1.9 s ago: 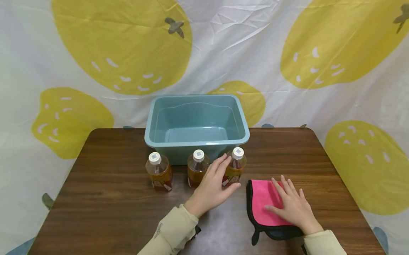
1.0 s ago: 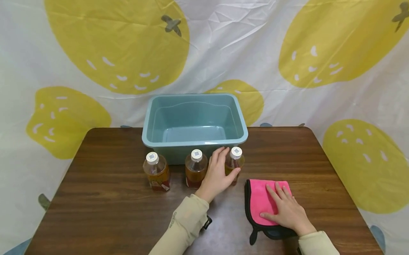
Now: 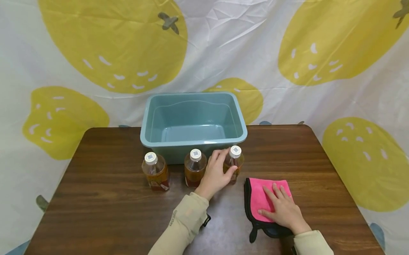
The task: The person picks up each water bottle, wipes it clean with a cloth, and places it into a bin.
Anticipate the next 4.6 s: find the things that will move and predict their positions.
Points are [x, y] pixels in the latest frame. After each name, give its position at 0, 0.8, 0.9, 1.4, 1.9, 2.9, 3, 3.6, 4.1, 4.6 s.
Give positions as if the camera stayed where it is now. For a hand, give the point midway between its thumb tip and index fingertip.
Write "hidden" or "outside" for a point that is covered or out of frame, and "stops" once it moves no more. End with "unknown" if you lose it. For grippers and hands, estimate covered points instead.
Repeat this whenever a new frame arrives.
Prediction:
pink cloth with black trim: [267, 205] [270, 203] [270, 203] [268, 198] [264, 180] [246, 167] [246, 167] [247, 168] [247, 169] [246, 180]
right hand: [260, 196] [261, 193] [262, 192] [267, 191] [265, 173] [247, 160] [246, 159] [247, 159] [247, 162] [247, 172]

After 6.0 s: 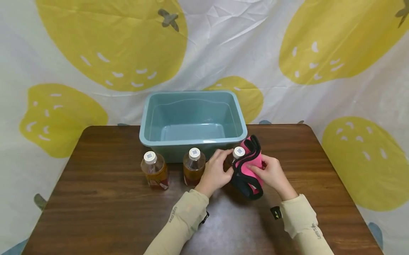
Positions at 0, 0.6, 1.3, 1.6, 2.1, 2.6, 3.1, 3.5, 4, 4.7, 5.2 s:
pink cloth with black trim: [248, 169] [246, 181] [249, 176] [250, 168] [249, 171] [245, 185] [246, 185] [247, 186] [252, 189] [253, 185] [255, 171]
left hand: [234, 156] [236, 157] [236, 156] [233, 157] [234, 156] [236, 156] [240, 155] [242, 155] [243, 158] [241, 158] [237, 157]
right hand: [248, 160] [247, 172] [248, 167] [248, 161] [248, 164] [245, 176] [245, 175] [248, 176] [255, 179] [255, 176] [255, 162]

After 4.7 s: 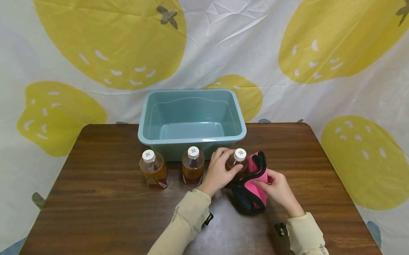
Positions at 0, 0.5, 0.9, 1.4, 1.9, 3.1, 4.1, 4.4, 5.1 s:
pink cloth with black trim: [252, 184] [254, 170] [249, 167] [248, 170] [248, 174] [248, 176] [242, 188] [242, 188] [248, 171]
right hand: [254, 175] [254, 161] [248, 158] [249, 163] [249, 168] [249, 168] [245, 180] [244, 180] [248, 165]

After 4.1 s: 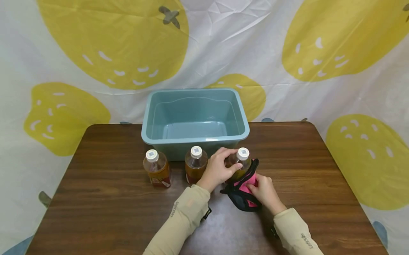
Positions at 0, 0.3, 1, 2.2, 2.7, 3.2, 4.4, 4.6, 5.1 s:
pink cloth with black trim: [245, 188] [245, 188] [251, 170] [246, 187] [251, 184] [259, 171] [253, 171] [251, 173] [245, 187]
right hand: [248, 180] [248, 180] [251, 164] [248, 179] [255, 177] [262, 165] [253, 166] [254, 169] [248, 179]

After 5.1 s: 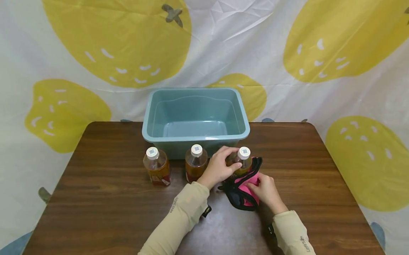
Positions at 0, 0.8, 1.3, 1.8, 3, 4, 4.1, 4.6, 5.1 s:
pink cloth with black trim: [245, 186] [252, 170] [245, 184] [245, 185] [245, 188] [256, 185] [259, 183] [258, 168] [255, 166]
right hand: [247, 179] [252, 162] [249, 175] [249, 175] [247, 178] [260, 177] [262, 175] [259, 162] [254, 160]

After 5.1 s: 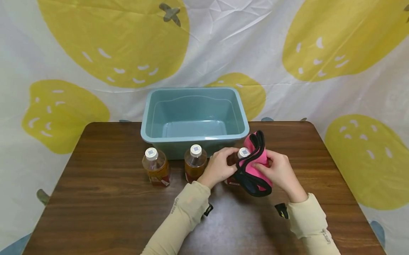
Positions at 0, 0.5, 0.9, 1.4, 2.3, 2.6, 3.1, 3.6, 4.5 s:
pink cloth with black trim: [254, 166] [253, 168] [251, 174] [245, 186] [252, 168] [250, 174] [245, 187] [253, 169] [246, 184]
right hand: [253, 159] [253, 162] [254, 169] [248, 179] [252, 163] [252, 169] [247, 179] [253, 163] [250, 176]

